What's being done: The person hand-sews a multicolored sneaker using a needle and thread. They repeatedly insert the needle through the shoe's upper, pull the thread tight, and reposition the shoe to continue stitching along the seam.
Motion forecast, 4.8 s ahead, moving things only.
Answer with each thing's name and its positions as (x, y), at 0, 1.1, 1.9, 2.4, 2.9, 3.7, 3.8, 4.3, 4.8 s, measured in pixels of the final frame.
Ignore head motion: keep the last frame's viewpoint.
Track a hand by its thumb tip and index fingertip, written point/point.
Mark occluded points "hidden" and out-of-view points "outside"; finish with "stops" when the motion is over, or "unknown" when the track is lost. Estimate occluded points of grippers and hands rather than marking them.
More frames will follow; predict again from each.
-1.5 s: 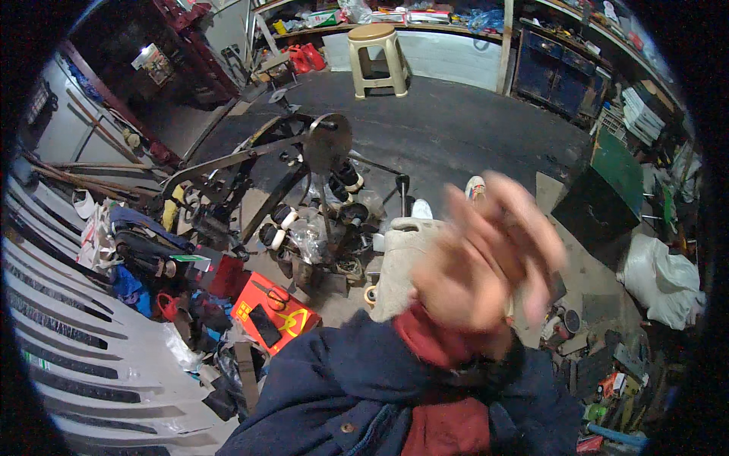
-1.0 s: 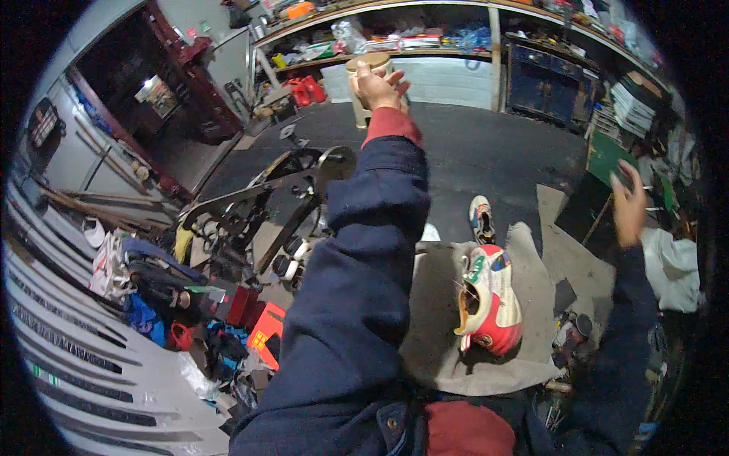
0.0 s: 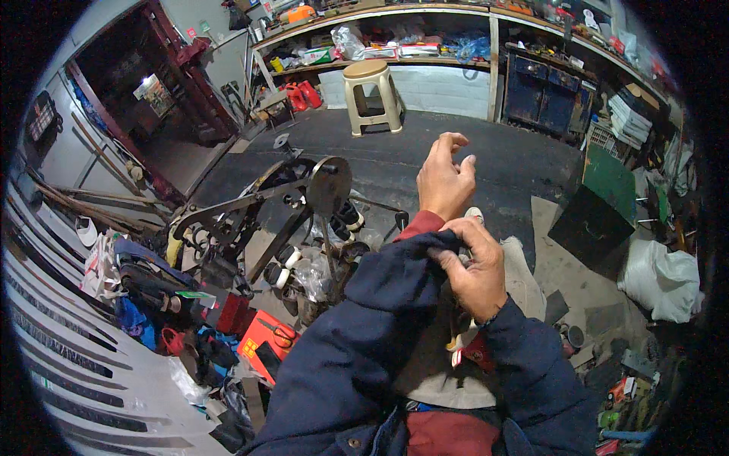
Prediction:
left hand: (470, 159)/(461, 144) (477, 216)/(477, 201) (472, 224)/(468, 220) (460, 161)/(461, 167) (464, 157)/(467, 160) (482, 233)/(496, 230) (507, 264)/(527, 259) (534, 375)/(548, 352) (311, 245)/(350, 231)
right hand: (433, 257)/(446, 236) (426, 275)/(429, 249) (431, 277)/(426, 259) (437, 303)/(433, 278) (440, 320)/(431, 310) (456, 334)/(448, 323) (468, 311)/(461, 299) (429, 335)/(422, 329) (409, 363)/(398, 312)

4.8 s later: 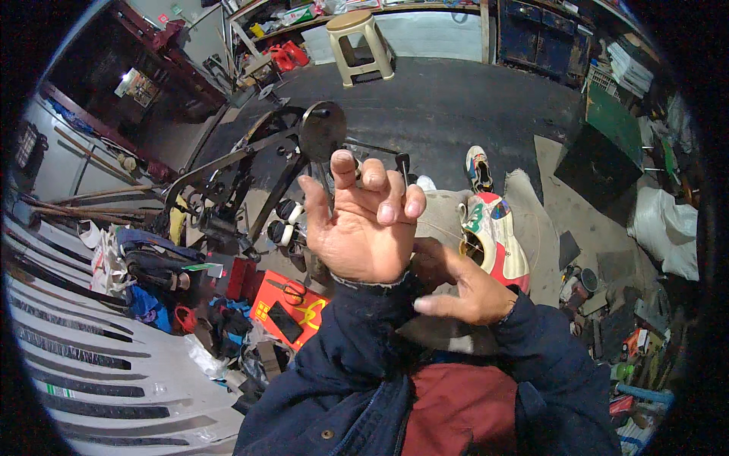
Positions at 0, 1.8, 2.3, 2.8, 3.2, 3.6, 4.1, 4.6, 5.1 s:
left hand: (299, 179)/(337, 154) (493, 228)/(491, 219) (537, 277)/(529, 264) (537, 278)/(535, 266) (540, 280)/(539, 265) (543, 280)/(540, 265) (538, 268)/(530, 258) (546, 282)/(545, 266) (549, 288)/(544, 277)
right hand: (420, 303)/(403, 247) (453, 278)/(450, 250) (455, 269)/(452, 238) (453, 264)/(450, 234) (453, 265)/(451, 235) (456, 265)/(453, 237) (467, 269)/(465, 241) (461, 266)/(459, 239) (439, 268)/(435, 241)

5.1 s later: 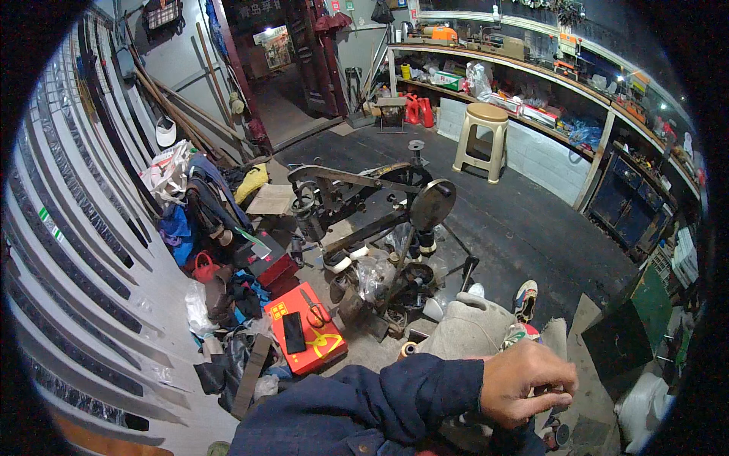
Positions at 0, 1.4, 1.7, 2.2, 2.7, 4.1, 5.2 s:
cream, red and green sneaker: (521, 336) (521, 336) (521, 336) (521, 336) (539, 370) (526, 359) (537, 357)
stitching needle (awl): hidden hidden hidden hidden (508, 424) (524, 404) (527, 411)
left hand: (558, 404)/(559, 395) (555, 403)/(558, 395) (550, 401)/(557, 393) (468, 395)/(474, 369) (490, 414)/(498, 396) (496, 361)/(498, 349) (503, 394)/(504, 380)
right hand: (473, 364)/(480, 342) (484, 378)/(494, 358) (486, 378)/(494, 359) (550, 420)/(551, 417) (505, 428)/(503, 428) (523, 417)/(526, 397) (532, 419)/(521, 410)

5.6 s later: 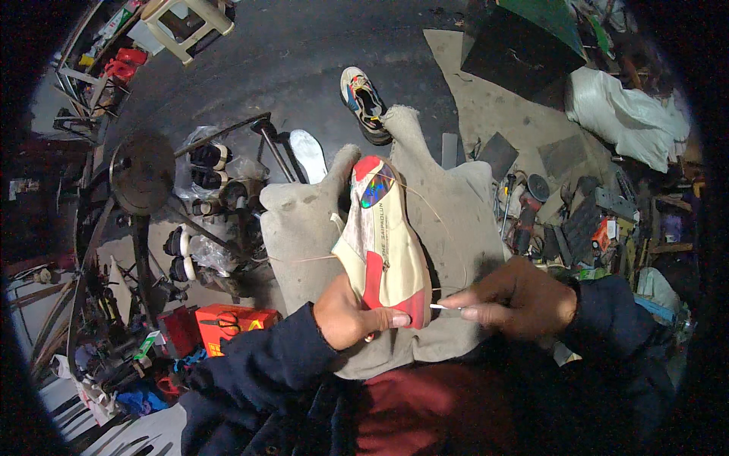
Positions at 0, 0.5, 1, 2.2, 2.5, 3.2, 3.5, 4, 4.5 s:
cream, red and green sneaker: (384, 244) (393, 251) (385, 226) (376, 236) (368, 218) (370, 243) (369, 282) (388, 290) (391, 284)
stitching needle (awl): (449, 307) (458, 319) (441, 313) (447, 314) (435, 308) (459, 309) (457, 300) (467, 289) (484, 281)
tan sewing thread: (439, 219) (439, 219) (439, 219) (439, 219) (439, 219) (439, 219) (439, 219) (439, 219) (309, 252)
left hand: (409, 316)/(404, 280) (412, 318)/(407, 282) (409, 316)/(407, 281) (414, 319)/(417, 293) (411, 320)/(417, 287) (414, 320)/(414, 304) (391, 324)/(405, 307) (407, 322)/(417, 292) (375, 285)/(373, 277)
right hand: (471, 315)/(447, 306) (471, 328)/(446, 311) (449, 328)/(439, 315) (445, 322)/(448, 304) (430, 315)/(439, 304) (459, 311)/(469, 302) (460, 303)/(470, 294) (469, 290)/(476, 282) (485, 278)/(492, 267)

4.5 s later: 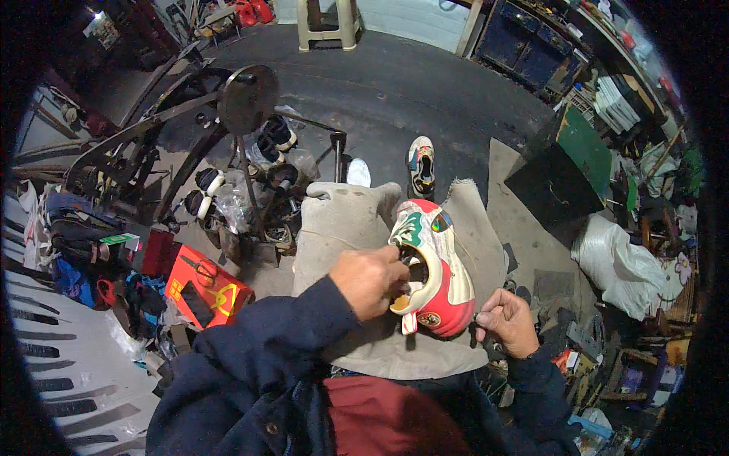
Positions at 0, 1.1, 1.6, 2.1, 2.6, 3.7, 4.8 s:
tan sewing thread: (345, 243) (353, 259) (353, 254) (349, 254) (355, 258) stops
left hand: (399, 284)/(401, 276) (437, 319)/(438, 301) (439, 314)/(437, 301) (414, 283)/(432, 294) (417, 296)/(437, 293) (423, 295)/(441, 294) (417, 301)/(436, 300)

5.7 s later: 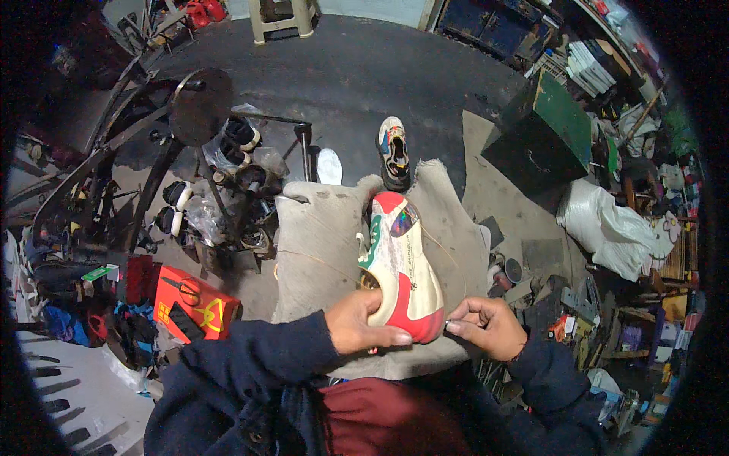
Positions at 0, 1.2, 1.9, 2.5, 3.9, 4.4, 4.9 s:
tan sewing thread: (325, 264) (335, 269) (322, 260) (323, 273) (311, 278) (299, 275) (310, 276)
left hand: (406, 334)/(414, 309) (401, 331)/(406, 318) (375, 307)/(380, 300) (389, 312)/(397, 307) (388, 301)/(409, 300) (391, 288)/(391, 284) (415, 267)/(438, 268)

